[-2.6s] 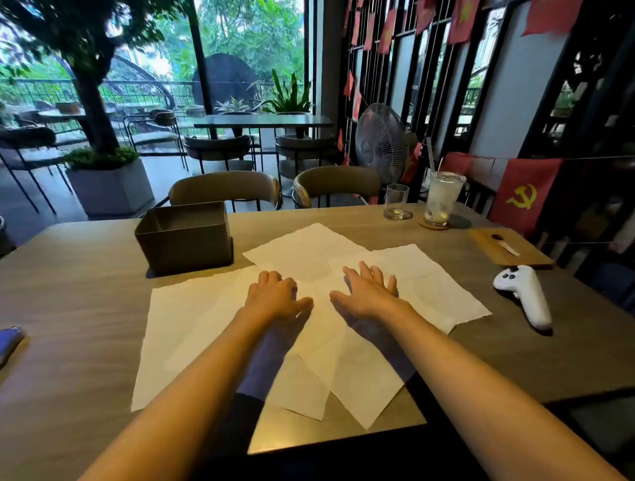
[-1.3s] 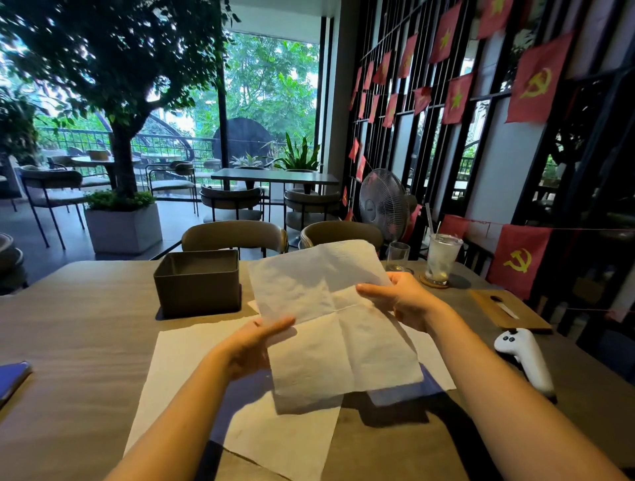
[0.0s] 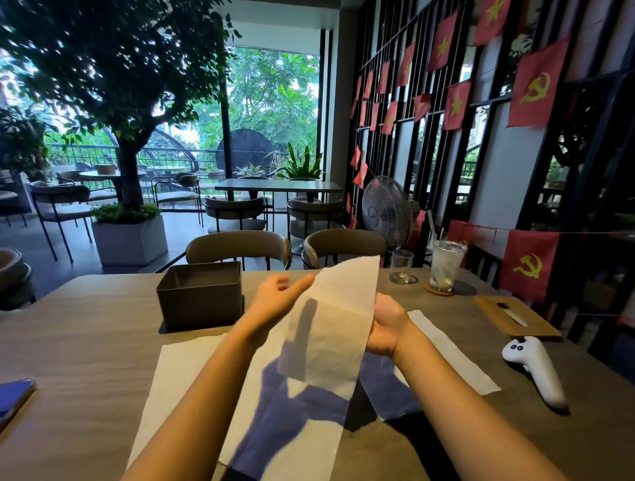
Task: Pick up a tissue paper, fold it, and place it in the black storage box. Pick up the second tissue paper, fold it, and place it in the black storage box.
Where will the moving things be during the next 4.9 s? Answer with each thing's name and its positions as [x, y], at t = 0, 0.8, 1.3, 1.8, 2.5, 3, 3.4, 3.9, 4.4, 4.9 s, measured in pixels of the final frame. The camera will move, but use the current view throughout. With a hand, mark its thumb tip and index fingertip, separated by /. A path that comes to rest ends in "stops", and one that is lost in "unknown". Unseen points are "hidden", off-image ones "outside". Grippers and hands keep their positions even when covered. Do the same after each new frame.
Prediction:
white tissue paper: [332, 322] [324, 305] [321, 319] [254, 270] [203, 267] [201, 273] stops
white tissue paper: [437, 362] [437, 362] [437, 362] [437, 362] [437, 362] [437, 362] [437, 362] [437, 362] [437, 362] [416, 346]
left hand: [315, 276]/[303, 283] [303, 279]/[304, 278] [300, 281]/[295, 274] [238, 261]/[236, 260] [191, 274]/[196, 276] [201, 280]/[181, 289] [202, 272]/[195, 288] [301, 307]/[294, 317] [358, 351]/[350, 347] [359, 341]/[342, 323]
right hand: [355, 284]/[326, 289] [345, 290]/[350, 284] [331, 280]/[332, 282] [274, 281]/[273, 282] [216, 270]/[228, 262] [225, 275]/[224, 270] [218, 271]/[216, 271] [324, 300]/[327, 303] [413, 349]/[445, 351] [401, 298]/[418, 290]

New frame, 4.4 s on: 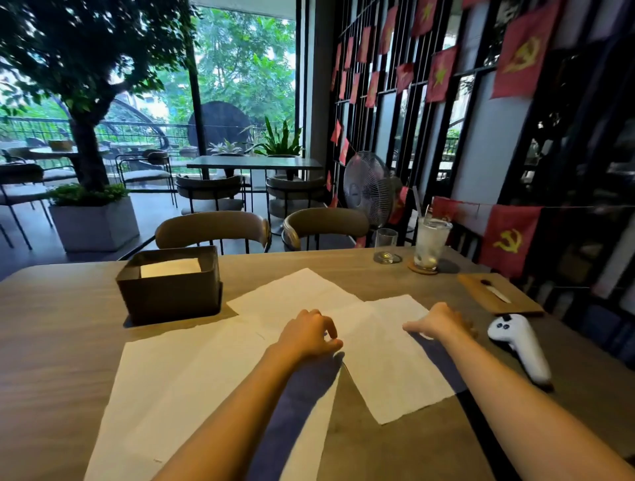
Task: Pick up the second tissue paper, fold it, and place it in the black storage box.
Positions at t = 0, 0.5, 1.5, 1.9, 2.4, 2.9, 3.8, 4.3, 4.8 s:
white tissue paper: [392, 352] [402, 328] [331, 250] [323, 217] [310, 225] [287, 267] [301, 247] [270, 243] [198, 237]
left hand: [343, 338]/[335, 333] [344, 327]/[325, 308] [263, 235]/[272, 228] [236, 196]/[252, 190] [206, 171]/[257, 186] [277, 218]/[285, 204] [280, 207]/[276, 187] [249, 203]/[245, 186] [182, 229]/[189, 235]
right hand: [399, 331]/[431, 331] [388, 281]/[405, 272] [383, 229]/[373, 222] [391, 210]/[396, 190] [415, 192]/[399, 200] [310, 257]/[307, 253] [331, 202]/[324, 221] [311, 220]/[323, 206] [232, 211]/[235, 205]

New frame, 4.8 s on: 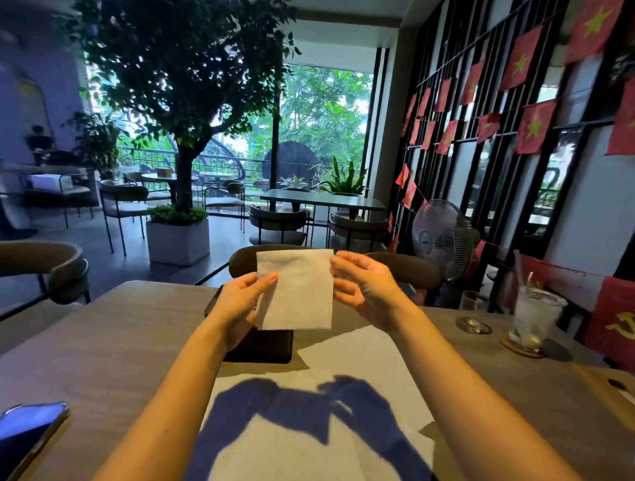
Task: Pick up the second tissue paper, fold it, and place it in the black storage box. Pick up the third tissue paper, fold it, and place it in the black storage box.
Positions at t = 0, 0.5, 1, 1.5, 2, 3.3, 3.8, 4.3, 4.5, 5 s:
white tissue paper: [295, 290] [250, 285] [251, 302] [257, 314] stops
white tissue paper: [362, 377] [362, 377] [362, 377] [362, 377] [362, 377] [422, 335] [430, 363] [441, 331] [440, 331] [442, 366]
left hand: [276, 276]/[280, 281] [236, 284]/[236, 276] [240, 305]/[231, 313] [252, 280]/[249, 297] [358, 361]/[350, 358] [361, 318]/[366, 322] [349, 316]/[352, 311] [348, 305]/[357, 271] [334, 283]/[355, 281] [363, 310]/[350, 246]
right hand: [329, 265]/[330, 257] [274, 300]/[280, 296] [287, 307]/[282, 303] [305, 279]/[306, 291] [396, 361]/[417, 356] [474, 308]/[475, 329] [489, 325]/[481, 330] [552, 300]/[513, 303] [519, 314]/[501, 308] [510, 322]/[508, 305]

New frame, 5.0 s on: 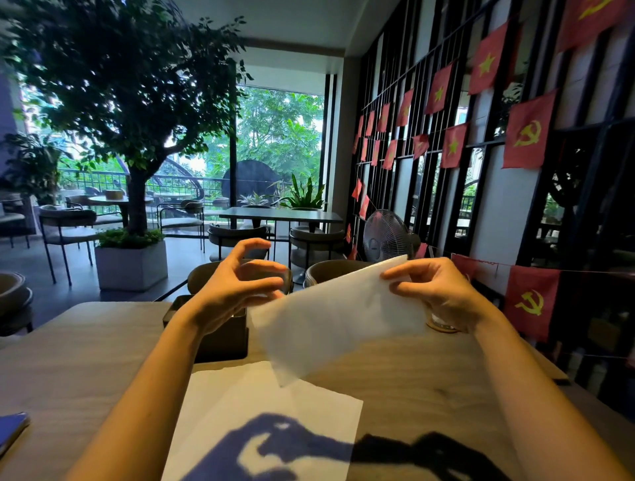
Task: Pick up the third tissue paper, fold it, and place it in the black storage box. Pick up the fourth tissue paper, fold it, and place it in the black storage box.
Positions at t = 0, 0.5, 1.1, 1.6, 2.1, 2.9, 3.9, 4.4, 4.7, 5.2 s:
white tissue paper: [335, 319] [345, 323] [314, 339] [308, 324] [250, 296] [209, 309] [204, 313] stops
white tissue paper: [278, 431] [278, 431] [278, 431] [278, 431] [278, 431] [278, 431] [278, 431] [303, 424] [314, 339] [325, 283]
left hand: [280, 286]/[278, 245] [331, 329]/[333, 335] [320, 290]/[325, 306] [299, 299]/[303, 288] [229, 291]/[221, 272] [205, 300]/[184, 329] [277, 380]/[270, 371] [282, 376]/[274, 347] [287, 339]/[262, 333] [285, 293]/[288, 287]
right hand: [391, 290]/[385, 277] [363, 271]/[347, 263] [322, 307]/[321, 303] [310, 299]/[311, 293] [267, 298]/[268, 298] [223, 317]/[227, 307] [295, 412]/[321, 392] [303, 374]/[312, 364] [311, 285]/[324, 281] [381, 256]/[380, 252]

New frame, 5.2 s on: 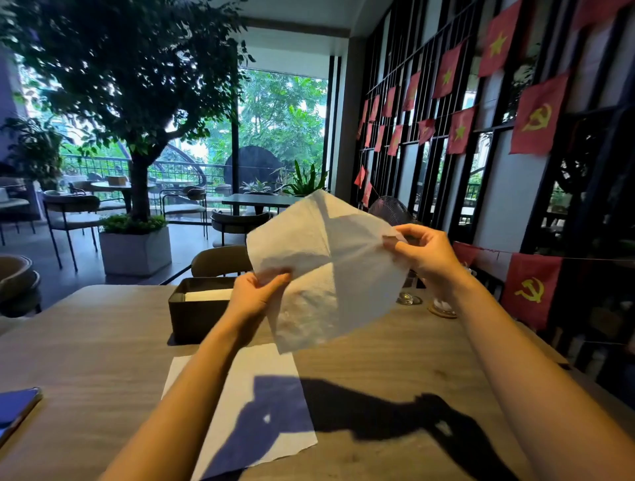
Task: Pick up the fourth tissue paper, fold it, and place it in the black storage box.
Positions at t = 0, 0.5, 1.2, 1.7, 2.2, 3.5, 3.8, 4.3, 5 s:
white tissue paper: [327, 268] [316, 280] [331, 320] [315, 338] [311, 309] [254, 298] [215, 271] [209, 286] [210, 290]
left hand: [288, 276]/[291, 270] [265, 258]/[281, 252] [302, 311]/[322, 303] [307, 287]/[317, 297] [297, 273]/[304, 278] [230, 284]/[230, 283] [194, 274]/[193, 276] [193, 288]/[189, 302] [195, 276]/[195, 294]
right hand: [384, 240]/[383, 235] [388, 258]/[372, 262] [350, 259]/[345, 245] [363, 283]/[360, 300] [336, 291]/[329, 294] [261, 279]/[265, 285] [233, 281]/[235, 284] [231, 298]/[237, 285] [234, 272]/[239, 277]

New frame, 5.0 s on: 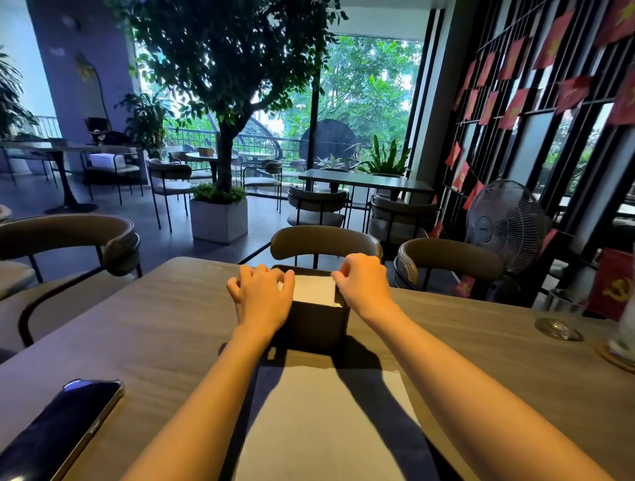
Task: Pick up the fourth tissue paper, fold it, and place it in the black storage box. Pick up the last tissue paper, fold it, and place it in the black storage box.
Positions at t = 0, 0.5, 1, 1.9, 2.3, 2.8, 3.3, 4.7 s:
white tissue paper: [332, 428] [332, 428] [387, 395] [433, 381] [440, 354] [473, 358] [473, 432] [482, 336]
left hand: [289, 269]/[287, 291] [336, 380]/[326, 364] [349, 400]/[297, 346] [420, 338]/[411, 347] [392, 322]/[403, 300] [376, 277]/[437, 338] [540, 442]/[523, 398] [455, 316]/[491, 336]
right hand: [334, 269]/[340, 276] [369, 401]/[395, 382] [421, 356]/[421, 329] [558, 445]/[522, 424] [597, 378]/[559, 340] outside outside outside/[564, 353]

